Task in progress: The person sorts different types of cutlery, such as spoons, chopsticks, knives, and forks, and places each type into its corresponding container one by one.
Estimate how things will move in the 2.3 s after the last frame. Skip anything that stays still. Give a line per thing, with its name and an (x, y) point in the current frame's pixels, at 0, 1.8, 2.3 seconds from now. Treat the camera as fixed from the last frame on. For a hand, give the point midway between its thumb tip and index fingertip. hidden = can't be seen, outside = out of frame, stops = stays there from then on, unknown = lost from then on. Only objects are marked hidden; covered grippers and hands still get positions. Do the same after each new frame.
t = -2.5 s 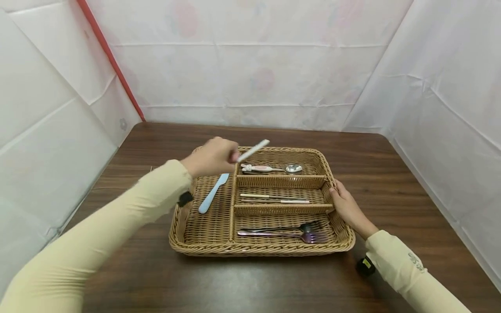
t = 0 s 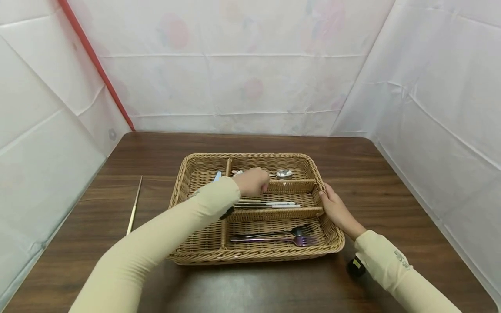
yellow-handled metal chopstick: (135, 204) hidden (174, 164)

